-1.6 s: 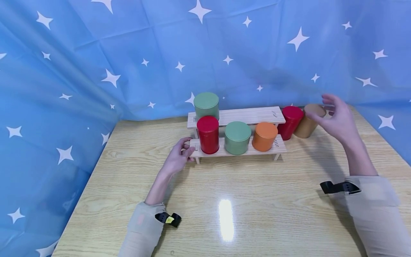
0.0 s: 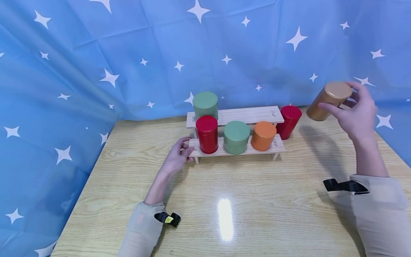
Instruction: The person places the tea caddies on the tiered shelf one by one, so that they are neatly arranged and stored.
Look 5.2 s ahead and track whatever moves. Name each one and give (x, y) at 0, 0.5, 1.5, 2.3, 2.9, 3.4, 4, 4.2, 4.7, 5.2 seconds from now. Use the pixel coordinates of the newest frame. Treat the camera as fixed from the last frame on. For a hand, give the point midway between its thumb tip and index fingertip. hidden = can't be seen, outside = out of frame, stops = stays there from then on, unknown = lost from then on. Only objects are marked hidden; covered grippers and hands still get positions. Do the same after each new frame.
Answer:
tall gold tea caddy: (329, 101) (314, 95) (256, 100) (236, 101) stops
right hand: (337, 93) (324, 88) (263, 91) (242, 92) (245, 90) (262, 89) (286, 91) (293, 95) (302, 107) (294, 116)

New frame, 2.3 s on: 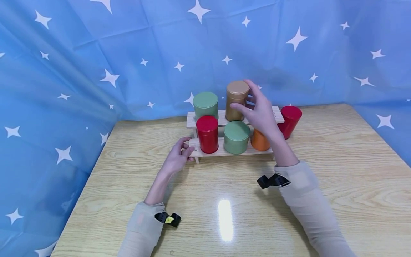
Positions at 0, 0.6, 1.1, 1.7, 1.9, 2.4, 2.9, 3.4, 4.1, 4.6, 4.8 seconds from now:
tall red tea caddy: (289, 121) (289, 121) (289, 121) (289, 121) (289, 121) (289, 121) (289, 121) (289, 122) (302, 110) (313, 98) (308, 96)
right hand: (242, 92) (245, 90) (263, 89) (286, 91) (293, 95) (302, 107) (295, 116) (294, 118) (310, 106) (320, 94) (316, 92)

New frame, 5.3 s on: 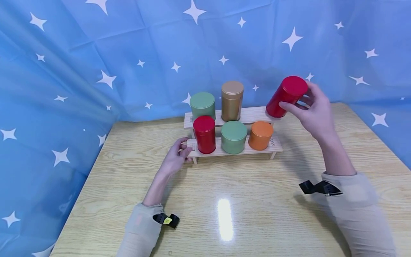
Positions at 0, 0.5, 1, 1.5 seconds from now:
tall red tea caddy: (286, 96) (273, 98) (264, 100) (263, 100)
right hand: (295, 93) (280, 93) (271, 94) (269, 93)

